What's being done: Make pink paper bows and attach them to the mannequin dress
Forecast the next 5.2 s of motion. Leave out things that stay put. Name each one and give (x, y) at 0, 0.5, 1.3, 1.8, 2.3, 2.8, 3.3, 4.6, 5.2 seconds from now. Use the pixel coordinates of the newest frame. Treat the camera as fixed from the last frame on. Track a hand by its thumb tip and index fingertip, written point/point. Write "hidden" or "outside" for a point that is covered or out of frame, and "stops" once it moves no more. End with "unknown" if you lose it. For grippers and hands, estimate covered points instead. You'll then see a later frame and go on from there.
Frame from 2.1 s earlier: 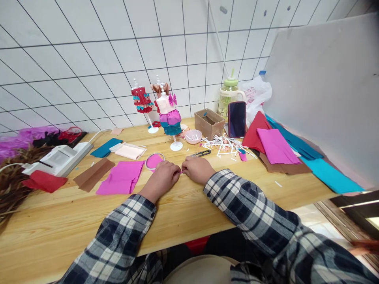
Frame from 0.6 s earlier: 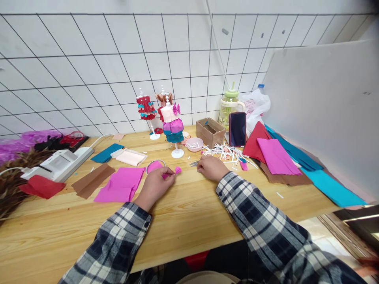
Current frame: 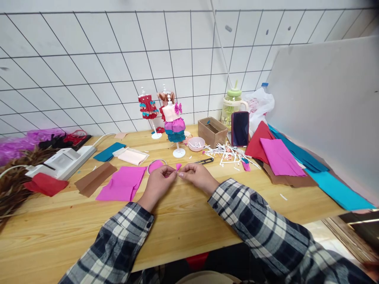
pink paper bow: (178, 168) (182, 168) (179, 165) (189, 182) (192, 188) (181, 175) (180, 166) (183, 164) (185, 169)
left hand: (178, 172)/(177, 174) (181, 173)/(180, 174) (177, 169)/(177, 169) (181, 180)/(186, 182) (186, 186)/(191, 188) (181, 177)/(181, 179) (181, 171)/(182, 170) (183, 171)/(184, 171) (181, 172)/(181, 178)
right hand: (178, 174)/(179, 175) (179, 171)/(182, 174) (180, 171)/(181, 169) (189, 180)/(188, 181) (191, 182)/(190, 183) (185, 175)/(186, 175) (182, 170)/(182, 169) (182, 168)/(184, 167) (181, 175)/(180, 157)

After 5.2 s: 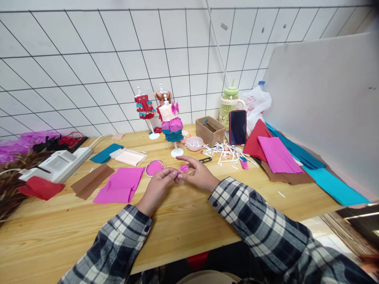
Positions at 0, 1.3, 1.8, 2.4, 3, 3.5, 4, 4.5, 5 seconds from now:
pink paper bow: (183, 169) (180, 173) (179, 172) (179, 174) (179, 173) (179, 174) (181, 172) (180, 176) (181, 179)
left hand: (178, 172)/(179, 178) (180, 173)/(180, 172) (180, 171)/(181, 170) (180, 173)/(181, 174) (181, 172)/(180, 173) (181, 172)/(180, 173) (183, 174)/(182, 172) (182, 180)/(183, 175) (184, 180)/(184, 182)
right hand: (178, 175)/(178, 157) (180, 172)/(180, 172) (181, 170)/(182, 172) (179, 173)/(181, 171) (181, 174)/(181, 174) (181, 175)/(181, 175) (181, 173)/(182, 175) (182, 175)/(181, 163) (181, 180)/(175, 166)

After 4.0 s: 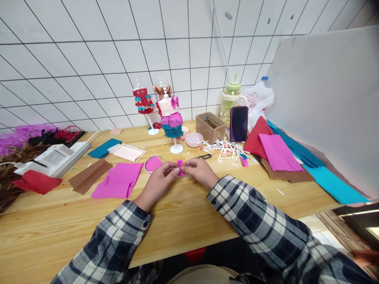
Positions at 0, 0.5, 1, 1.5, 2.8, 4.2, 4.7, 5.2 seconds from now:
pink paper bow: (180, 168) (179, 172) (180, 175) (178, 176) (170, 165) (172, 166) stops
small black thread snips: (203, 157) (203, 157) (203, 157) (203, 157) (200, 160) (187, 163) (186, 165) (185, 166)
left hand: (182, 170)/(181, 168) (181, 176)/(182, 171) (184, 176)/(183, 179) (182, 178)/(181, 180) (174, 166)/(175, 167) (175, 168)/(176, 169) (175, 169)/(179, 168) (175, 169)/(179, 167)
right hand: (181, 169)/(181, 171) (181, 171)/(180, 159) (180, 177)/(174, 162) (180, 177)/(180, 175) (206, 159)/(203, 159) (184, 168)/(188, 162) (183, 170)/(187, 164) (183, 171)/(187, 165)

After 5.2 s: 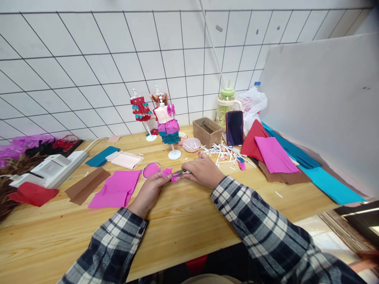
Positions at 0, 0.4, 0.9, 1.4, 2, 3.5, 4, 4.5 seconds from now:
small black thread snips: (183, 172) (183, 172) (182, 172) (183, 172) (184, 172) (188, 165) (185, 167) (184, 171)
right hand: (181, 177)/(185, 171) (180, 177)/(186, 172) (180, 177)/(187, 172) (181, 176)/(187, 172) (180, 177)/(186, 171) (184, 167)/(190, 166) (185, 166)/(188, 174) (182, 170)/(187, 180)

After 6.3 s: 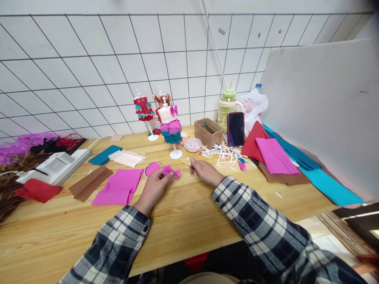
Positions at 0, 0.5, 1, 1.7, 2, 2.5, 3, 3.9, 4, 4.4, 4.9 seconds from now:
pink paper bow: (172, 171) (172, 171) (173, 172) (180, 178) (179, 176) (178, 188) (180, 179) (179, 182) stops
small black thread snips: (190, 166) (187, 169) (187, 170) (189, 169) (190, 166) (188, 177) (187, 172) (193, 165) (195, 164) (190, 166) (191, 167)
left hand: (177, 172)/(177, 173) (176, 172)/(177, 174) (177, 173)/(177, 175) (184, 184)/(186, 180) (181, 177)/(184, 175) (179, 185)/(182, 187) (183, 182)/(179, 177) (179, 181)/(176, 178) (179, 180)/(177, 176) (180, 181)/(179, 184) (183, 181)/(183, 184)
right hand: (189, 160)/(190, 174) (185, 166)/(191, 179) (185, 167)/(191, 179) (179, 177)/(184, 177) (179, 173)/(183, 172) (179, 190)/(175, 180) (177, 180)/(181, 174) (178, 178)/(192, 173) (180, 178)/(193, 172) (180, 179)/(184, 172) (179, 180)/(188, 175)

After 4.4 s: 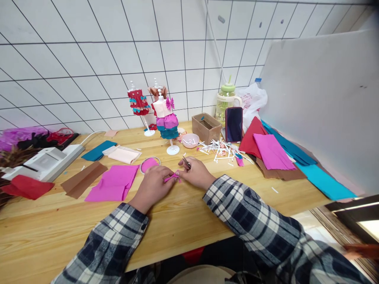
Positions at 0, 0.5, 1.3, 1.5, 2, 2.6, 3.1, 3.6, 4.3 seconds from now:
small black thread snips: (187, 163) (188, 163) (188, 165) (187, 164) (191, 160) (190, 170) (190, 164) stops
left hand: (177, 177)/(176, 180) (179, 177)/(180, 180) (176, 175)/(176, 175) (173, 172)/(177, 170) (175, 172)/(176, 178) (179, 178)/(177, 189) (178, 180)/(176, 192) (175, 174)/(175, 180) (176, 175)/(176, 175)
right hand: (176, 175)/(180, 168) (175, 176)/(184, 171) (179, 174)/(184, 171) (179, 175)/(182, 171) (178, 171)/(189, 166) (179, 177)/(188, 174) (179, 178)/(189, 170) (177, 176)/(186, 172) (178, 172)/(190, 169)

